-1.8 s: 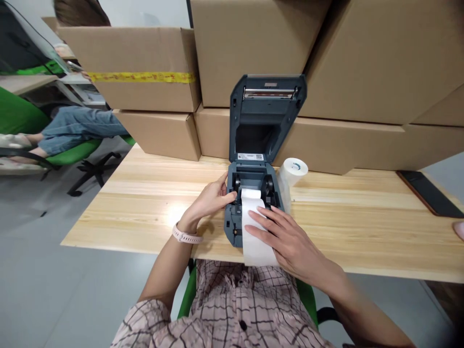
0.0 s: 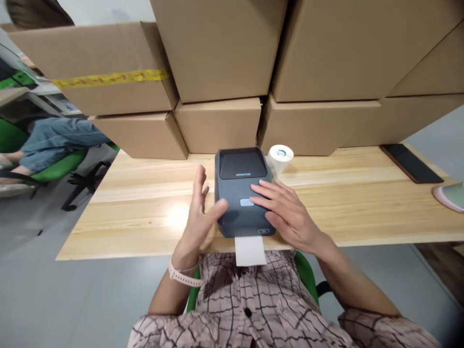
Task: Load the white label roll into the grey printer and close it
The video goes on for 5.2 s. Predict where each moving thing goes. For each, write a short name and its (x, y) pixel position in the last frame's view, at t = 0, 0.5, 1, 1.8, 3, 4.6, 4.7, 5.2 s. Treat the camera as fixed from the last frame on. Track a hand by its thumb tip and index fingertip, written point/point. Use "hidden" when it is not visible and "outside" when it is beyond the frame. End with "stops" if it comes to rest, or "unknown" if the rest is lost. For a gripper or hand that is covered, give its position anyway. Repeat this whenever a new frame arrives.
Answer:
grey label printer: (244, 191) (243, 191) (243, 191) (246, 191) (240, 158) stops
small narrow white paper roll: hidden hidden hidden hidden (240, 189) (288, 184) stops
large wide white label roll: (279, 160) (279, 160) (279, 160) (279, 160) (279, 160) (257, 157) (244, 176) (239, 181)
left hand: (222, 193)/(202, 164) (228, 207)/(214, 184) (250, 249)/(245, 266) (208, 225)/(206, 200) (221, 190)/(209, 158) stops
right hand: (270, 213)/(251, 199) (273, 215)/(250, 201) (274, 217)/(250, 201) (271, 236)/(268, 194) (239, 189)/(230, 188) (254, 175)/(249, 154) (243, 189)/(236, 169) (233, 195)/(232, 177)

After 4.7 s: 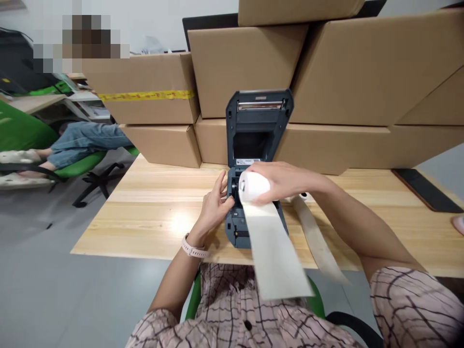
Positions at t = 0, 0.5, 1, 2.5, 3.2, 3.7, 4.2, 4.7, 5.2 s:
grey label printer: (254, 168) (254, 168) (254, 168) hidden (255, 203) stops
left hand: (234, 198)/(224, 170) (233, 198)/(225, 170) (234, 197)/(229, 171) (238, 236)/(216, 201) (240, 227)/(220, 197) (238, 253)/(240, 277) (244, 255)/(237, 277) (237, 242)/(224, 212) (225, 239)/(225, 207)
right hand: (255, 201)/(248, 181) (243, 206)/(242, 188) (257, 267)/(241, 230) unknown

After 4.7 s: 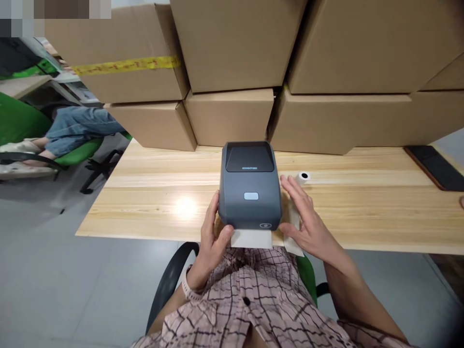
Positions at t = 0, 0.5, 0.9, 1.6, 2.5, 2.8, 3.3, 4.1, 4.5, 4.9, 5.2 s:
grey label printer: (249, 186) (250, 185) (246, 157) stops
small narrow white paper roll: (303, 178) (303, 178) (303, 178) (303, 178) (303, 178) (303, 178) (301, 181) (242, 180) stops
large wide white label roll: (246, 175) (246, 175) (246, 175) (242, 172) (307, 141) (287, 153) stops
left hand: (229, 224)/(217, 196) (215, 222)/(216, 190) (223, 163)/(220, 147) (226, 184)/(222, 156) (226, 184)/(222, 156) (225, 184)/(223, 156) (226, 183)/(223, 155) (226, 183)/(223, 156) (226, 183)/(223, 157) (232, 181)/(223, 156) (235, 180)/(222, 156)
right hand: (273, 228)/(281, 181) (283, 236)/(282, 178) (274, 113)/(295, 53) (237, 176)/(226, 149) (299, 145)/(306, 105) (281, 161)/(282, 130) (306, 189)/(296, 179) (246, 194)/(239, 190) (248, 253)/(239, 219) (256, 231)/(246, 225) (260, 229)/(247, 227)

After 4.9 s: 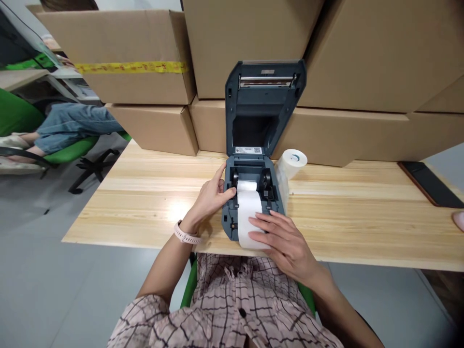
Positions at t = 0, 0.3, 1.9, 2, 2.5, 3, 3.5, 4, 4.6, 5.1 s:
grey label printer: (253, 164) (253, 164) (255, 167) (256, 170) (255, 196) (257, 197) (257, 199) (258, 200) (262, 172) (256, 163)
left hand: (236, 188)/(226, 162) (238, 188)/(226, 161) (212, 165)/(217, 160) (204, 162)/(209, 155) (245, 234)/(260, 211) (243, 269)/(247, 242) (236, 246)/(246, 251) (196, 208)/(201, 198) (243, 188)/(230, 160) (241, 188)/(228, 159)
right hand: (262, 242)/(251, 236) (265, 241)/(252, 238) (347, 43)/(293, 50) (329, 82)/(288, 76) (286, 231)/(266, 214) (281, 223)/(265, 214) (275, 226)/(259, 210) (263, 254)/(264, 207) (280, 74)/(276, 38) (253, 180)/(248, 179)

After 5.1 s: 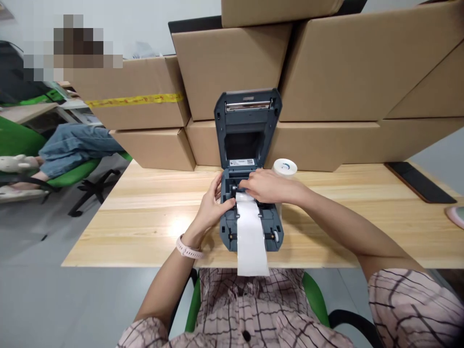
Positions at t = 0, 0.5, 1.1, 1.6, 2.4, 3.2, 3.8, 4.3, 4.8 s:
small narrow white paper roll: (244, 196) (245, 202) (308, 192) stops
large wide white label roll: (283, 169) (283, 169) (283, 169) (283, 173) (248, 188) (244, 193) stops
left hand: (237, 199)/(224, 172) (230, 200)/(220, 170) (229, 199)/(218, 171) (229, 197)/(218, 170) (227, 199)/(217, 168) (227, 201)/(219, 169) (228, 201)/(220, 170) (229, 201)/(220, 171) (231, 198)/(220, 172)
right hand: (248, 190)/(244, 190) (250, 204)/(232, 199) (306, 199)/(300, 190) (291, 182)/(281, 161) (240, 204)/(234, 186) (252, 238)/(236, 221) (248, 278)/(236, 233) (245, 280)/(233, 235) (247, 278)/(231, 235)

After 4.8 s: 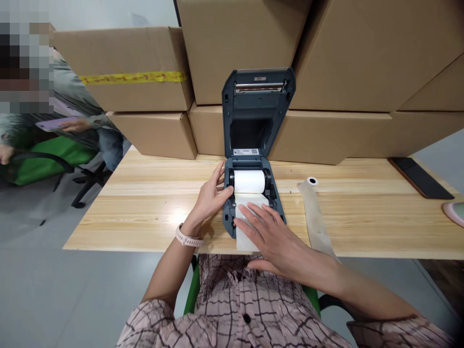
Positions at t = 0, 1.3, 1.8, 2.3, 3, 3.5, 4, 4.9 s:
grey label printer: (252, 162) (256, 182) (253, 195) (252, 194) (253, 196) (251, 195) (253, 196) (255, 166)
left hand: (234, 187)/(224, 160) (200, 166)/(202, 152) (238, 207)/(216, 174) (236, 211)/(221, 184) (245, 244)/(246, 264) (223, 229)/(217, 204) (233, 230)/(222, 199) (231, 174)/(223, 149)
right hand: (248, 263)/(234, 223) (327, 145)/(277, 148) (257, 191)/(242, 182) (251, 203)/(238, 181) (267, 214)/(255, 208) (265, 221)/(253, 208) (277, 233)/(281, 183) (279, 113)/(299, 58)

